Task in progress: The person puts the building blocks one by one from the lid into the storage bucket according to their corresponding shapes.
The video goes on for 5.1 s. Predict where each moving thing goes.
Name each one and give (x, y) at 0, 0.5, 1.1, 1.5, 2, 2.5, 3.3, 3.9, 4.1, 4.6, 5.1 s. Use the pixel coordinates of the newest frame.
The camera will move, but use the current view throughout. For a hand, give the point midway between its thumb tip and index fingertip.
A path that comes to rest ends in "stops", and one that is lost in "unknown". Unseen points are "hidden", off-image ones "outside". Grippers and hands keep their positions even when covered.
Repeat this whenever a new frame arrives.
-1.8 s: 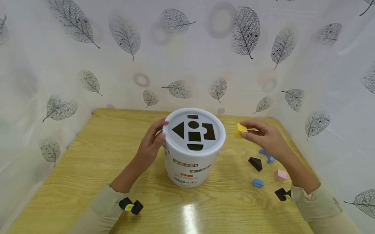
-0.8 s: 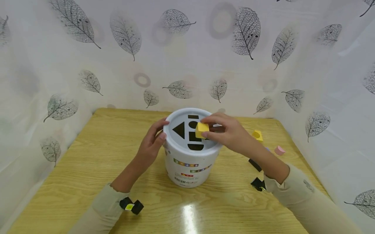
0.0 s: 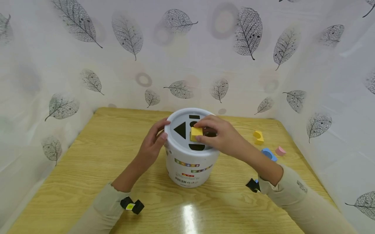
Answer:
yellow arch block: (258, 137) (258, 137) (258, 137) (258, 137) (258, 137) (260, 137) (260, 138) (258, 133) (256, 129) (247, 122) (234, 120)
right hand: (194, 134) (211, 129) (253, 124) (262, 128) (261, 132) (260, 134) (258, 136) (256, 131) (254, 128) (242, 120) (230, 119)

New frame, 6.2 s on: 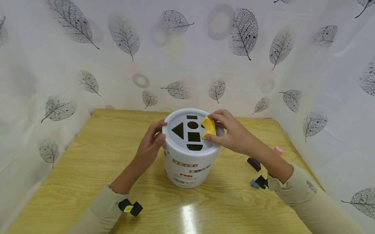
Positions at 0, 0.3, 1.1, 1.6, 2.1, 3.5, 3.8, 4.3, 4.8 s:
blue arch block: (267, 156) (267, 156) (267, 156) (267, 156) (267, 156) (264, 155) (264, 151) (257, 142) (246, 134)
right hand: (207, 127) (207, 127) (218, 122) (249, 130) (269, 145) (265, 154) (264, 149) (257, 140) (246, 132)

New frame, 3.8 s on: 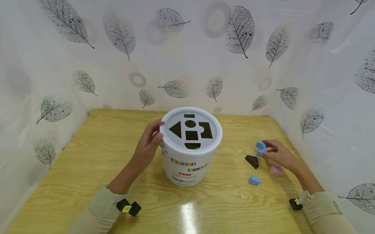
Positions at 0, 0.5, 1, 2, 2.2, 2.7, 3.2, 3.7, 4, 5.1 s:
blue arch block: (261, 149) (254, 140) (243, 132) (215, 122) (210, 124) (205, 127) (203, 129) hidden hidden hidden
right hand: (262, 147) (254, 138) (243, 130) (216, 120) (211, 122) (206, 126) (206, 126) (231, 124) (260, 127) (282, 144)

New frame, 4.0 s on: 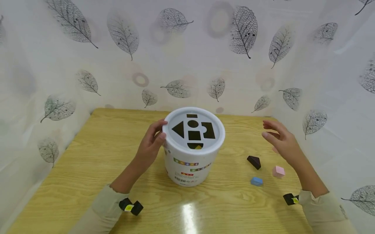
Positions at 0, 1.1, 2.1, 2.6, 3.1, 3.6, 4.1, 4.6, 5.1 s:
pink semicircle block: (275, 150) (275, 150) (277, 149) (273, 144) (255, 129) (236, 123) (214, 129) (199, 139) (195, 142)
right hand: (263, 128) (285, 145) (277, 147) (273, 142) (255, 129) (237, 124) (217, 129) (202, 138) (195, 142)

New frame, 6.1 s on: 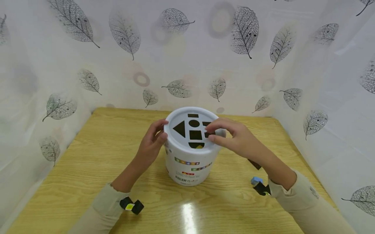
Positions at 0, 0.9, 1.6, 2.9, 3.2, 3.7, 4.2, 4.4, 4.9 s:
dark brown triangular block: (255, 164) (255, 164) (255, 164) (254, 161) (253, 160) (252, 154) (248, 141) (245, 136) (224, 127)
right hand: (209, 135) (255, 142) (260, 154) (254, 160) (254, 159) (254, 152) (250, 140) (248, 135) (225, 126)

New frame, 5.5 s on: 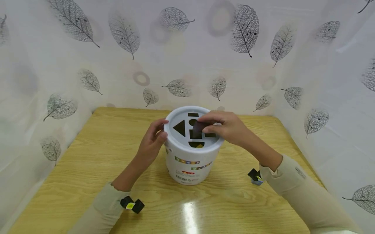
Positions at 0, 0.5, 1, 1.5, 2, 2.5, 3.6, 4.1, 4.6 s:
dark brown triangular block: (200, 129) (190, 129) (185, 128) (181, 125) hidden hidden hidden hidden hidden
right hand: (200, 127) (191, 126) (188, 123) (184, 119) (182, 117) (199, 118) (252, 156) (261, 174) (262, 177)

